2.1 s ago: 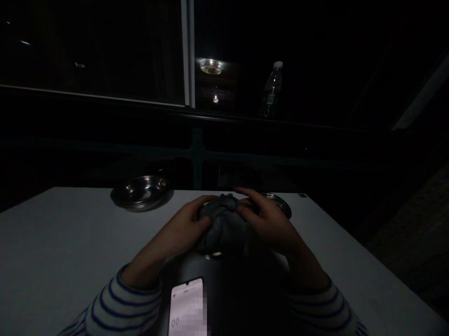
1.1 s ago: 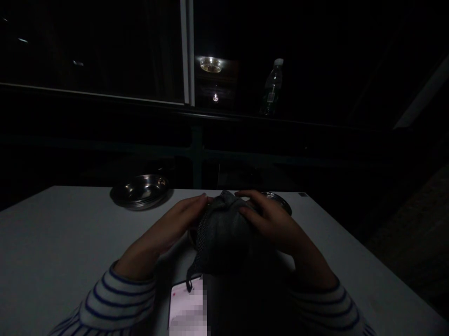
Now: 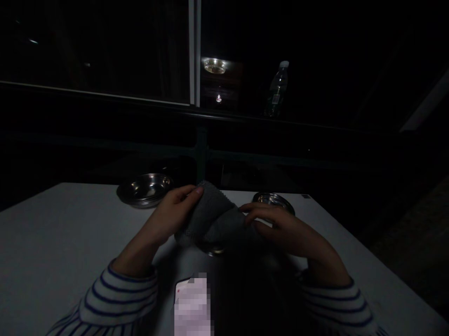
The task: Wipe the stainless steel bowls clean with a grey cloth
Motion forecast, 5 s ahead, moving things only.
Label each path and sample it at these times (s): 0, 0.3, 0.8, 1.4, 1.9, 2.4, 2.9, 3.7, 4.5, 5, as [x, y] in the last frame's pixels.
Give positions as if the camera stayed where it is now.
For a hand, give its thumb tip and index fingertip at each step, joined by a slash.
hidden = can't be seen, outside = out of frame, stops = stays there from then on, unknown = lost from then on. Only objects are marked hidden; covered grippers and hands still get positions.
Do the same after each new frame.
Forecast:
grey cloth: [219, 222] [215, 226] [240, 209] [219, 231] [226, 230] [227, 219] [231, 210] [246, 227] [215, 236] [218, 241]
left hand: [206, 187]/[211, 193] [212, 195]/[219, 197] [211, 200]/[228, 198] [224, 201]/[225, 204] [222, 201]/[229, 204] [187, 182]/[185, 176] [191, 193]/[192, 193] [224, 236]/[230, 229] [218, 207]/[221, 211] [221, 209]/[229, 205]
right hand: [256, 222]/[243, 226] [231, 221]/[227, 196] [259, 186]/[256, 178] [241, 199]/[241, 197] [244, 207]/[236, 207] [275, 194]/[263, 186] [275, 192]/[271, 190] [270, 187]/[264, 184] [250, 226]/[238, 212] [240, 222]/[233, 203]

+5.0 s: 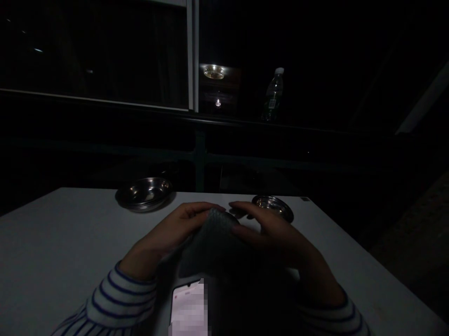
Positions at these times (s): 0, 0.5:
grey cloth: [215, 245] [229, 228]
left hand: [217, 213]/[225, 209] [221, 223]/[224, 219]
right hand: [236, 226]/[230, 207] [237, 215]/[234, 211]

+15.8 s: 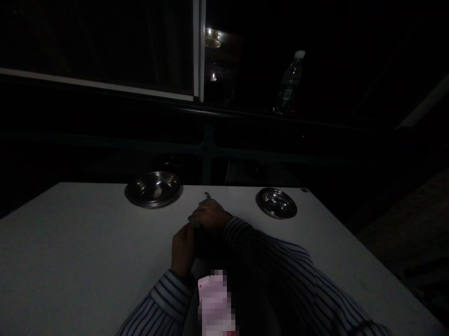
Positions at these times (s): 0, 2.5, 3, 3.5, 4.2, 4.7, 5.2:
grey cloth: [206, 213] [204, 243] [240, 214] [273, 266] [270, 276] stops
small stainless steel bowl: [213, 237] hidden hidden hidden [216, 233] [217, 224] [226, 221]
right hand: [200, 223]/[196, 223] [195, 232]/[193, 228] [245, 200]/[238, 197] [281, 248]/[273, 247] [233, 215]/[234, 218] [243, 210]/[237, 213] [257, 224]/[255, 230]

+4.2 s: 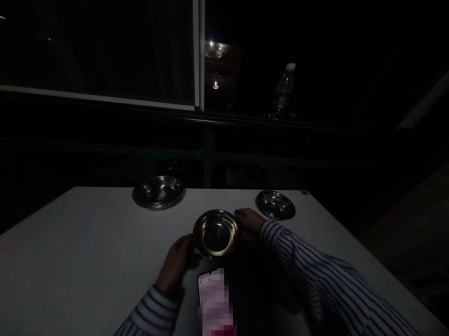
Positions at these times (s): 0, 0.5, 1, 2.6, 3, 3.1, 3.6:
small stainless steel bowl: [216, 233] [217, 225] [225, 222] [238, 210] [240, 208] stops
left hand: [195, 234]/[199, 238] [194, 225]/[196, 216] unknown
right hand: [232, 216]/[233, 219] [241, 211]/[235, 214] [254, 224]/[252, 230] [254, 216]/[256, 222] [269, 215]/[269, 221] [283, 209]/[280, 215] [293, 204]/[292, 208]

